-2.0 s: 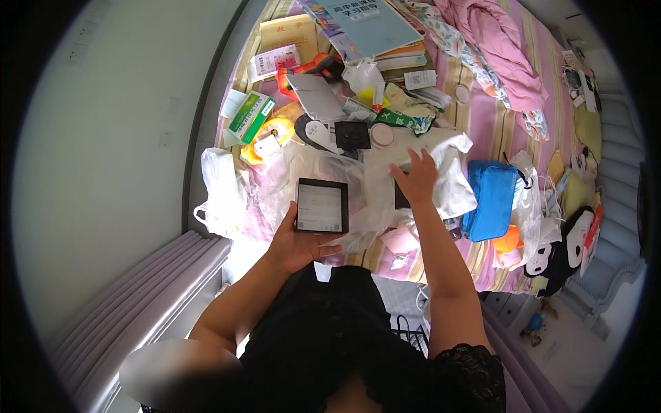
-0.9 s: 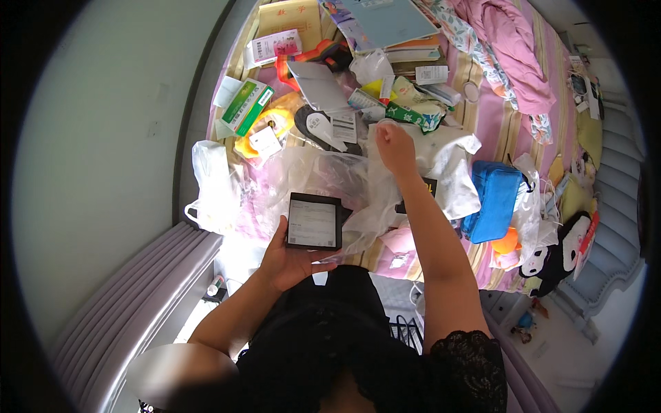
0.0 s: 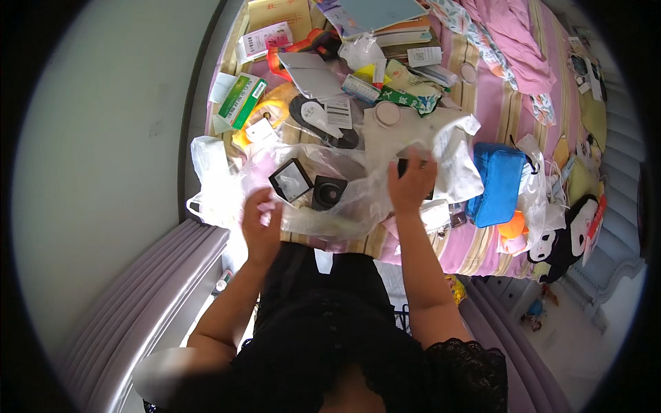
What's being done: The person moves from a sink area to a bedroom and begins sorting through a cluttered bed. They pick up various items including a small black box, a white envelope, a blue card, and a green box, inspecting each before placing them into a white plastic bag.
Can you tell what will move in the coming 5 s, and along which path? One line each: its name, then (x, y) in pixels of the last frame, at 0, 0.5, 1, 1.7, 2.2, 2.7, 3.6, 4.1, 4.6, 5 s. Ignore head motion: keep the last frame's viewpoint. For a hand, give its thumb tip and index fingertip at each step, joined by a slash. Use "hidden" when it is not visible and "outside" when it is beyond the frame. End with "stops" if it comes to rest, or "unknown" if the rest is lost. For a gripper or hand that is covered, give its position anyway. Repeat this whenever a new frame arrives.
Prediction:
black box lid: (415, 178) (455, 168) (307, 219) (307, 219) hidden hidden hidden hidden hidden hidden
round pink container: (387, 114) (387, 114) (387, 114) (392, 120) (405, 195) (481, 227) (557, 292) (437, 244) (449, 241) (449, 241)
translucent plastic shopping bag: (318, 201) (325, 207) (316, 225) (321, 207) (334, 216) (350, 223) (351, 231) (351, 236) (339, 232) (318, 218)
left hand: (282, 206)/(272, 191) (270, 197)/(266, 191) (251, 208)/(255, 203) (264, 204)/(265, 201) (276, 208)/(277, 204) (287, 208)/(286, 203) (312, 202)/(304, 189) (305, 215)/(298, 206) (283, 218)/(281, 214) (255, 212)/(256, 205)
right hand: (389, 169)/(407, 152) (435, 177)/(448, 176) (347, 178)/(349, 165) (410, 115)/(383, 114) (419, 195)/(403, 190) (489, 239)/(477, 220) (551, 307)/(552, 268) (442, 246)/(438, 238) (435, 223)/(434, 220) (331, 114)/(344, 97)

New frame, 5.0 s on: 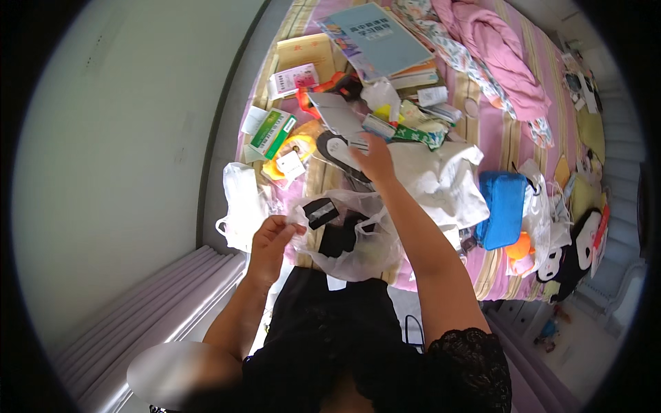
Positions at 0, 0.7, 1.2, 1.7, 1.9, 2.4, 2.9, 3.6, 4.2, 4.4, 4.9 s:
translucent plastic shopping bag: (346, 235) (365, 270) stops
white photocopy sheet: (339, 117) (358, 180) (378, 165) (390, 159) (418, 193) (540, 262) (494, 256) (417, 226) (402, 255) (440, 228) (501, 210)
left hand: (291, 228)/(292, 222) (355, 225)/(331, 158) (295, 187)/(314, 169) (299, 206)/(317, 188) (348, 262)/(362, 243) (472, 218)/(441, 107) (484, 236)/(480, 225) (380, 209)/(381, 203) (376, 216)/(382, 207) (383, 223)/(384, 213) (335, 201)/(319, 184)
right hand: (353, 149)/(364, 134) (381, 187)/(382, 191) (460, 241)/(455, 243) (480, 227)/(471, 224) (523, 201)/(519, 189) (613, 252)/(615, 226) (592, 230)/(591, 218) (452, 239)/(449, 231) (436, 255)/(434, 240) (466, 234)/(466, 231) (422, 164)/(426, 154)

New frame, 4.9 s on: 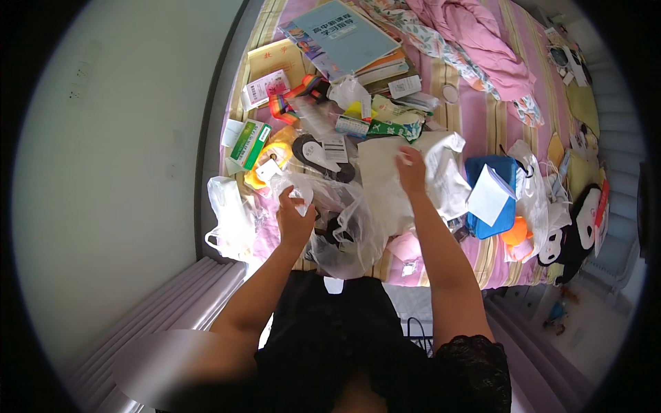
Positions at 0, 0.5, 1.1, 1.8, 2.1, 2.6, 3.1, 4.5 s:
bright blue printed card: hidden (346, 140) (354, 217) (342, 225) (366, 223) (372, 224) (364, 265) (324, 217)
light blue and green printed card: (352, 126) (345, 143) (334, 171) (338, 224) (308, 200) (330, 198) (329, 220) hidden
left hand: (311, 206)/(294, 190) (287, 212)/(267, 195) (319, 212)/(326, 206) (346, 276)/(345, 260) (318, 252)/(315, 240) (316, 263)/(320, 252) (291, 280)/(311, 263) (311, 220)/(309, 214)
right hand: (402, 159)/(405, 148) (358, 148)/(358, 144) (378, 221)/(382, 198) (350, 244)/(344, 227) (373, 234)/(367, 215) (382, 225)/(378, 205) (369, 265)/(365, 247) (333, 218)/(342, 217)

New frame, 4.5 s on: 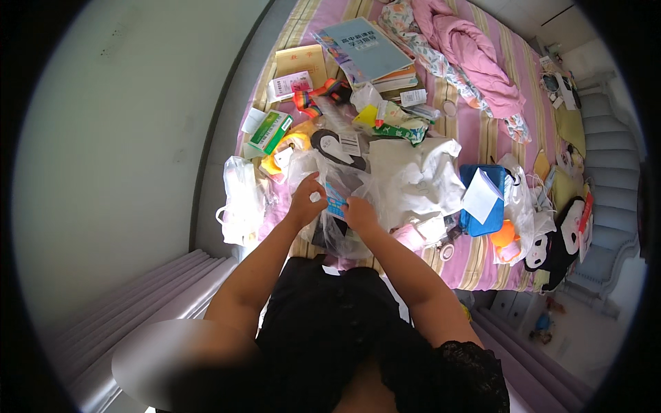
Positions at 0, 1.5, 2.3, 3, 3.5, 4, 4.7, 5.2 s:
small clear plastic case: hidden (380, 183) (398, 207) (396, 214) (398, 214) (430, 239) (411, 257) hidden
left hand: (327, 200)/(325, 195) (373, 198)/(360, 154) (381, 227)/(373, 180) (379, 239)/(377, 187) (379, 234)/(384, 186) (359, 231)/(350, 208) (335, 232)/(330, 217) (329, 209)/(319, 188)
right hand: (345, 203)/(352, 204) (398, 201)/(395, 196) (409, 231)/(420, 210) (406, 236)/(414, 218) (410, 230)/(416, 207) (428, 239)/(424, 241) (419, 261)/(413, 262) (379, 166)/(385, 157)

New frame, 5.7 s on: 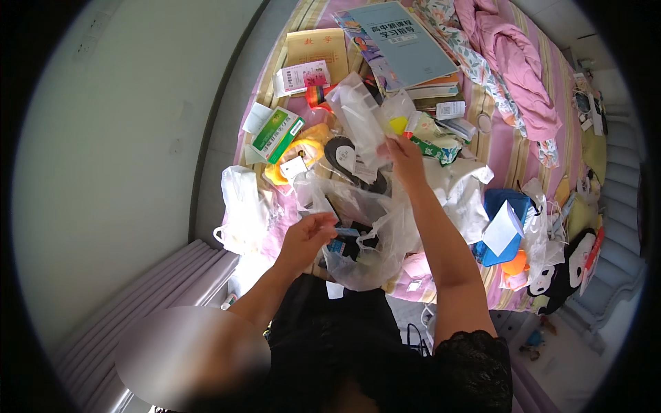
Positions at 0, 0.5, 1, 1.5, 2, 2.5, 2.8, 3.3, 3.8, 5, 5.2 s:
frosted flat plastic pouch: (359, 119) (377, 213) (383, 228) (290, 277) (263, 290) (317, 254) (469, 228) hidden hidden hidden hidden
small white tube with red cap: (411, 126) (411, 126) hidden hidden hidden hidden hidden hidden (407, 131) (355, 227) (340, 252)
white barcode tag: (370, 160) (370, 160) (370, 160) (370, 160) (370, 160) (370, 160) (370, 160) (370, 160) (370, 160) (365, 159) (355, 162)
left hand: (331, 229)/(328, 211) (381, 210)/(380, 198) (357, 246)/(362, 232) (249, 300)/(252, 292) (210, 320)/(212, 295) (265, 297)/(274, 275) (335, 261)/(329, 234) (336, 231)/(322, 206) (319, 233)/(311, 213) (318, 213)/(306, 196) (309, 230)/(301, 213)
right hand: (387, 143)/(383, 140) (406, 248)/(400, 236) (393, 257)/(395, 249) (336, 313)/(338, 290) (317, 328)/(319, 300) (363, 283)/(362, 263) (458, 237)/(459, 234) (439, 208)/(448, 198) (406, 130)/(415, 138) (365, 170)/(372, 162) (363, 167)/(369, 159)

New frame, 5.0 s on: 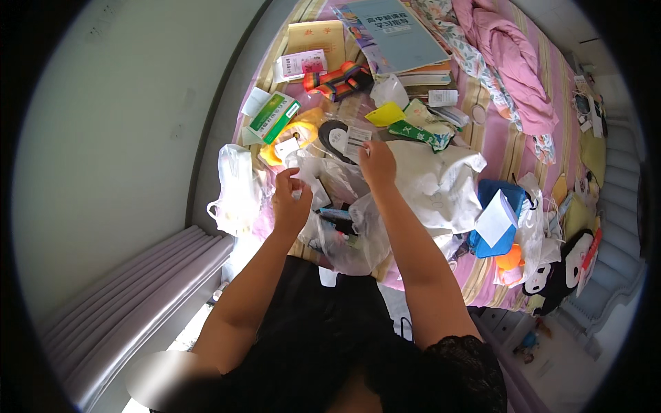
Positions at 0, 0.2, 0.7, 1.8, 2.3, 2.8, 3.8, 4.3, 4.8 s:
small white tube with red cap: (344, 204) (328, 228) (328, 228) hidden hidden hidden hidden hidden hidden
white barcode tag: (357, 142) (349, 148) (332, 207) (332, 207) (332, 207) (332, 207) hidden hidden hidden
round pink lid: (478, 114) (478, 114) (478, 114) (478, 114) (478, 114) (478, 114) (478, 114) (476, 110) (425, 219)
left hand: (308, 187)/(297, 170) (298, 204)/(291, 187) (289, 206)/(283, 189) (291, 204)/(286, 188) (299, 203)/(292, 185) (312, 213)/(306, 196) (309, 200)/(303, 184) (321, 199)/(316, 185) (334, 197)/(333, 182)
right hand: (356, 150)/(364, 144) (355, 151)/(362, 143) (357, 167)/(367, 161) (357, 200)/(362, 192) (447, 121)/(456, 113) (435, 103)/(436, 102) (410, 152)/(413, 146) (467, 111)/(482, 104) (440, 224)/(428, 217)

